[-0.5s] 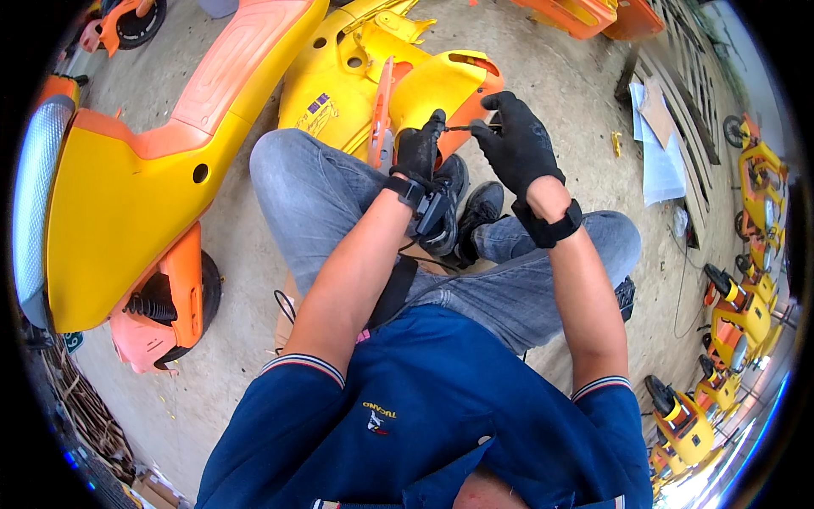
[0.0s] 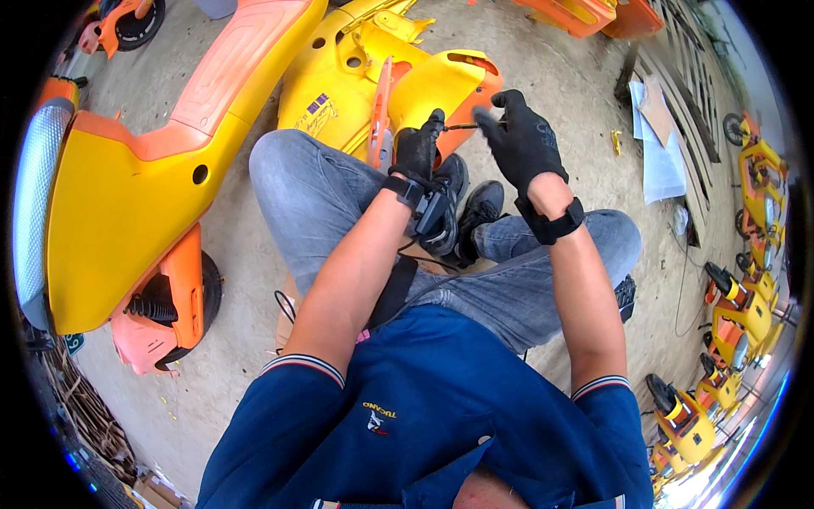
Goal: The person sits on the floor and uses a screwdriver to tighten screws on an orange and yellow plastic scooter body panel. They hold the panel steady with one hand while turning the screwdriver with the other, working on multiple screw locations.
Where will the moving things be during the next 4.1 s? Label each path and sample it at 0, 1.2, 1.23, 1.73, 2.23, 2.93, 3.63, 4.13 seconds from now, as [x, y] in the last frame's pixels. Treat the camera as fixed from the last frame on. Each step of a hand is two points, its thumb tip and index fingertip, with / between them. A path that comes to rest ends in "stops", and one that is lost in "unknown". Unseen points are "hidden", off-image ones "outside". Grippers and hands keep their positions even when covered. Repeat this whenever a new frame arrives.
screwdriver: [481, 125] [483, 126] [482, 127] [481, 129] [485, 130] [517, 123] [520, 102] [518, 103]
right hand: [491, 123]/[495, 111] [491, 120]/[495, 109] [492, 120]/[495, 108] [495, 127]/[500, 112] [496, 129]/[497, 116] [531, 121]/[531, 118] [533, 107]/[534, 102] [530, 110]/[532, 102]

